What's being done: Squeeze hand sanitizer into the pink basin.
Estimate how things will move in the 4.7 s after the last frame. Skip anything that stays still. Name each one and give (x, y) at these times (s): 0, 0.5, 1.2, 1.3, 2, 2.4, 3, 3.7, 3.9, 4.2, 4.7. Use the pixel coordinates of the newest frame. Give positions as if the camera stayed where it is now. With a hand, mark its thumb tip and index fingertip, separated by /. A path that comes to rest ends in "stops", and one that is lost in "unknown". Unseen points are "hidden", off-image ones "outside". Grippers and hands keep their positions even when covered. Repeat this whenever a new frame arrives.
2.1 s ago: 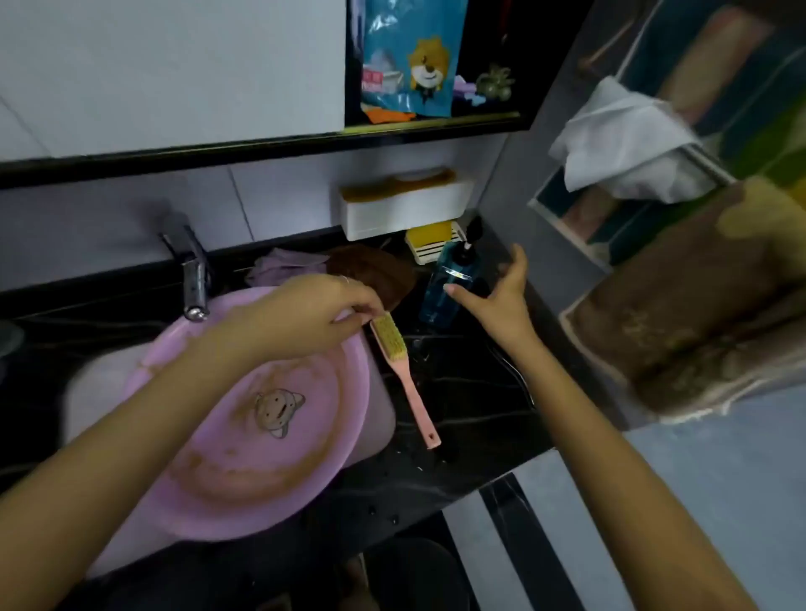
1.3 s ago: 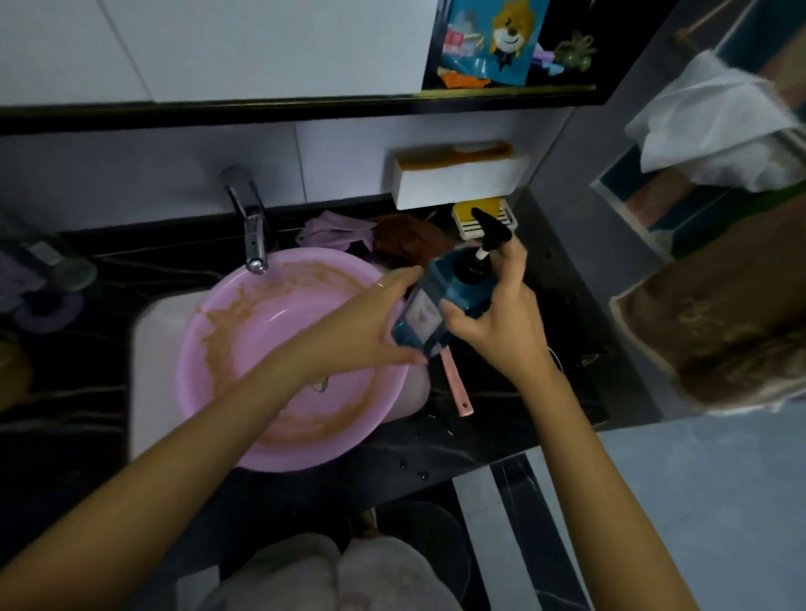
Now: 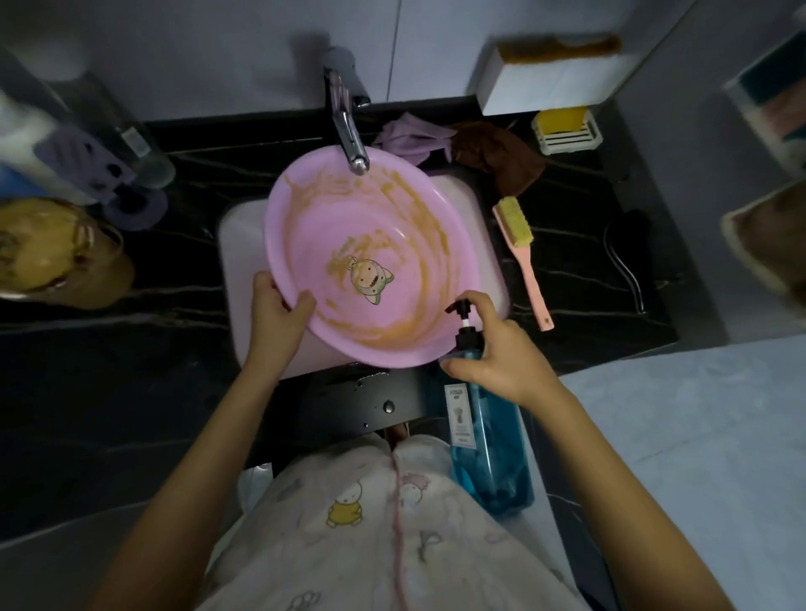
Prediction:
blue pump bottle of hand sanitizer: (486, 426) (473, 411) (484, 314) (485, 309) (492, 384) (500, 382) (545, 353) (503, 297) (478, 284) (457, 316) (526, 267)
pink plastic basin: (371, 257) (351, 258) (349, 259) (350, 260) (348, 269) (347, 269) (372, 233) (359, 230) (351, 235) (347, 233) (349, 222)
left hand: (306, 295)/(287, 280) (296, 313)/(274, 297) (295, 313)/(278, 296) (295, 313)/(276, 294) (300, 353)/(252, 302) (328, 370)/(333, 344) (262, 205)/(260, 225) (229, 224)/(255, 245) (231, 237)/(258, 258) (225, 237)/(249, 264) (215, 236)/(236, 269)
right hand: (446, 364)/(454, 303) (433, 355)/(436, 309) (453, 257)/(464, 230) (453, 250)/(465, 222) (469, 327)/(472, 285) (480, 324)/(491, 278) (545, 287)/(561, 203) (468, 219)/(483, 126) (428, 210)/(440, 125) (395, 252)/(397, 179) (492, 197)/(510, 127)

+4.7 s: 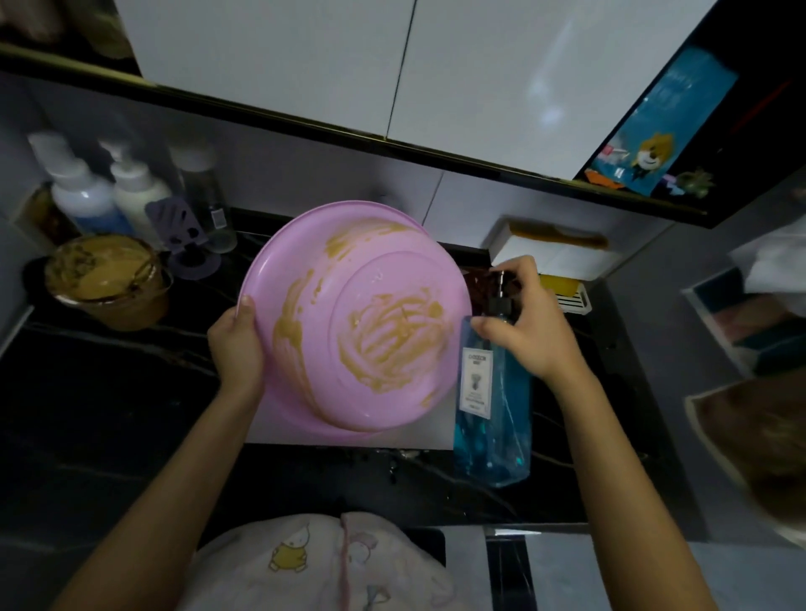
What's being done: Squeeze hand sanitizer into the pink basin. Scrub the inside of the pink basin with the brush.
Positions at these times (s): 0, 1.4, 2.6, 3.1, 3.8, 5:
blue pump bottle of hand sanitizer: (494, 391) (587, 344) stops
pink plastic basin: (356, 316) (427, 348) (362, 364) (361, 361) (360, 357) (357, 355)
pink scrub brush with yellow bristles: (494, 364) (494, 364) (494, 364) (494, 364) (494, 364) (439, 358)
left hand: (246, 297)/(252, 326) (364, 324)/(353, 344) (318, 392)/(281, 340) (285, 378)/(262, 354) (302, 373)/(278, 347) (299, 369)/(267, 330)
right hand: (468, 321)/(492, 276) (547, 343)/(535, 338) (452, 396)/(456, 411) (386, 219)/(402, 191) (382, 222)/(391, 202) (429, 364)/(425, 338)

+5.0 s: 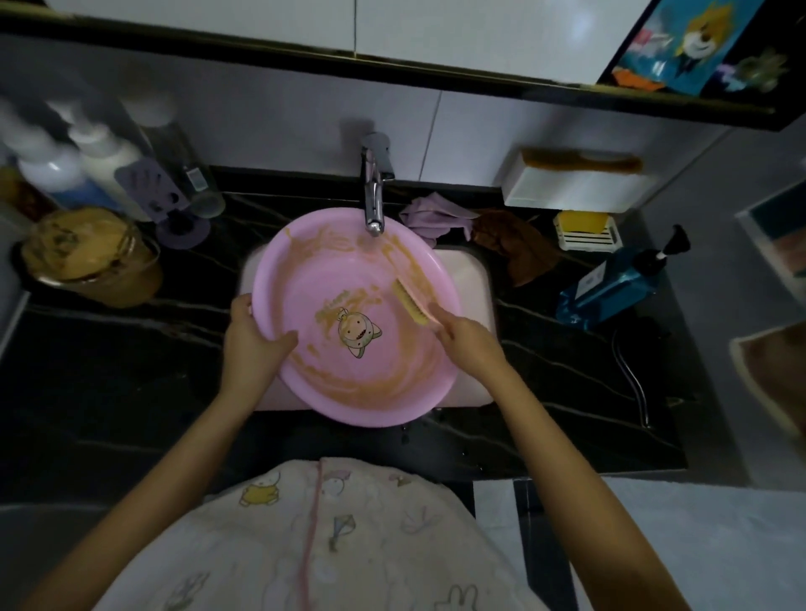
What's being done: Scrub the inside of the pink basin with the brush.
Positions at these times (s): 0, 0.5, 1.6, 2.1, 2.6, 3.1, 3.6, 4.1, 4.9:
pink scrub brush with yellow bristles: (431, 320) (417, 368) (436, 262) (420, 317) (415, 384) (441, 317) (422, 315) (415, 253) (384, 347)
left hand: (296, 337)/(258, 297) (281, 330)/(261, 302) (285, 324)/(265, 275) (284, 326)/(264, 277) (277, 326)/(260, 281) (274, 320)/(256, 268) (272, 320)/(253, 264) (271, 320)/(251, 267) (271, 334)/(254, 288)
right hand: (437, 321)/(432, 293) (430, 370)/(432, 373) (440, 264)/(431, 259) (433, 327)/(426, 319) (424, 382)/(409, 387) (435, 310)/(445, 304) (433, 311)/(431, 304) (416, 257)/(402, 245) (381, 354)/(385, 339)

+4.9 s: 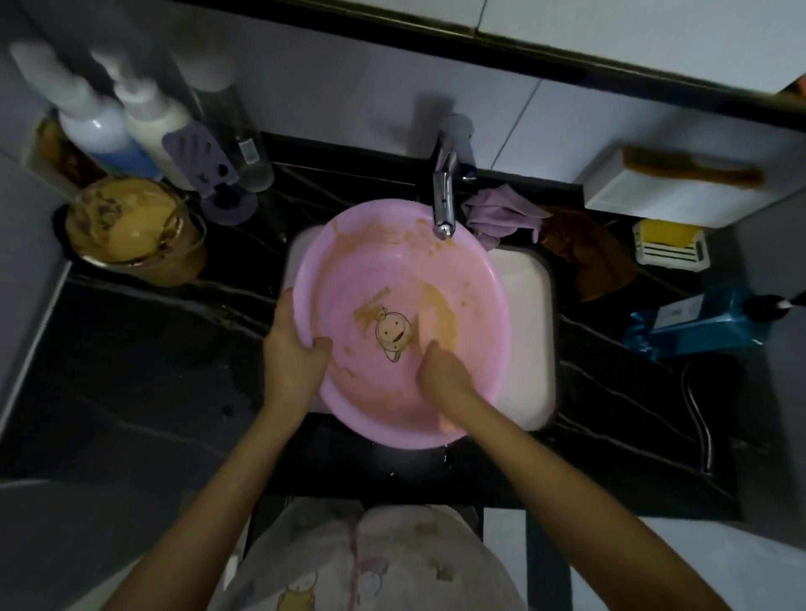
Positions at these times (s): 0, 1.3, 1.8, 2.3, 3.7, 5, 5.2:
pink scrub brush with yellow bristles: (433, 357) (438, 315) (369, 385) (496, 326) (494, 309) (488, 284) (468, 236)
right hand: (431, 364)/(433, 345) (452, 335)/(443, 302) (360, 372)/(359, 381) (508, 339)/(491, 307) (493, 305)/(488, 294) (491, 282)/(456, 272) (501, 258)/(460, 242)

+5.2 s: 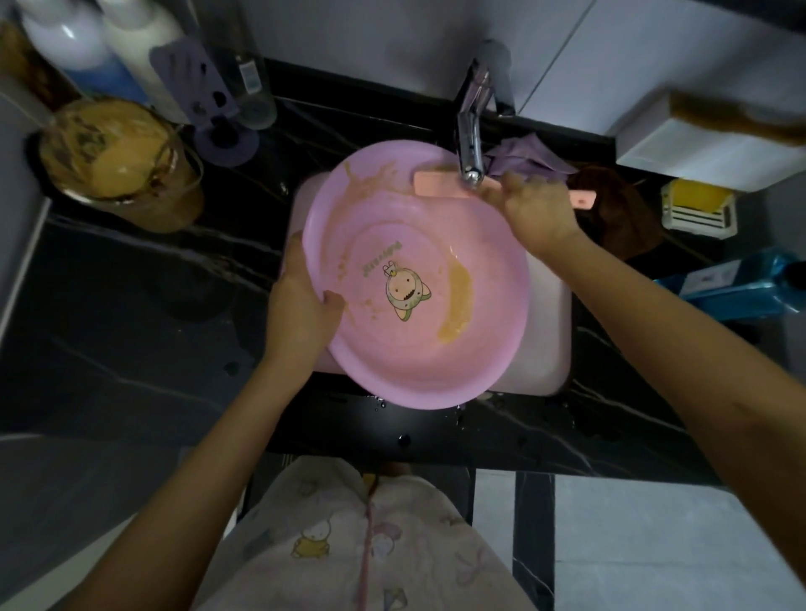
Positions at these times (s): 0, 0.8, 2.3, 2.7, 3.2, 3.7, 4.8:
pink scrub brush with yellow bristles: (491, 190) (504, 239) (430, 334) (434, 351) (406, 302) (454, 283) (474, 289)
left hand: (332, 291)/(309, 228) (341, 303)/(313, 239) (334, 299)/(304, 241) (336, 303)/(308, 246) stops
right hand: (526, 215)/(482, 197) (507, 238)/(468, 224) (440, 344)/(431, 314) (436, 357)/(432, 333) (422, 321)/(404, 282) (461, 304)/(454, 264) (498, 299)/(486, 271)

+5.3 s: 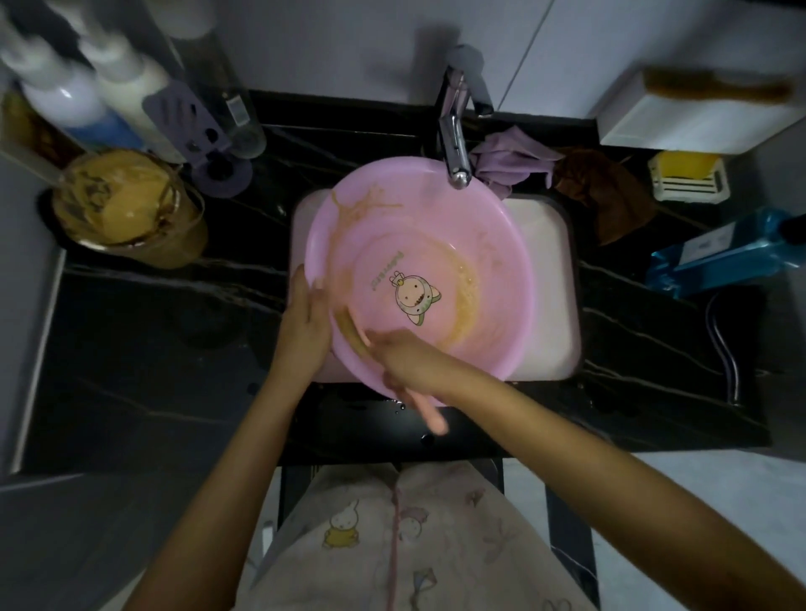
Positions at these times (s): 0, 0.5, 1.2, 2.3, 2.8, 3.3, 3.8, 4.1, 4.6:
pink scrub brush with yellow bristles: (388, 368) (390, 370) (354, 255) (403, 202) (342, 262) (345, 261) (397, 217) (357, 244) (413, 297)
left hand: (320, 275)/(320, 256) (306, 271)/(315, 262) (353, 309)/(329, 267) (355, 333)/(314, 266) (348, 330)/(304, 263) (343, 330)/(297, 263) (346, 325)/(297, 258) (347, 324)/(298, 263) (348, 320)/(310, 265)
right hand: (373, 344)/(363, 356) (362, 350)/(351, 350) (347, 251)/(331, 259) (407, 202)/(386, 203) (343, 255)/(334, 268) (355, 276)/(335, 216) (404, 235)/(403, 173) (387, 271)/(372, 224) (441, 301)/(394, 275)

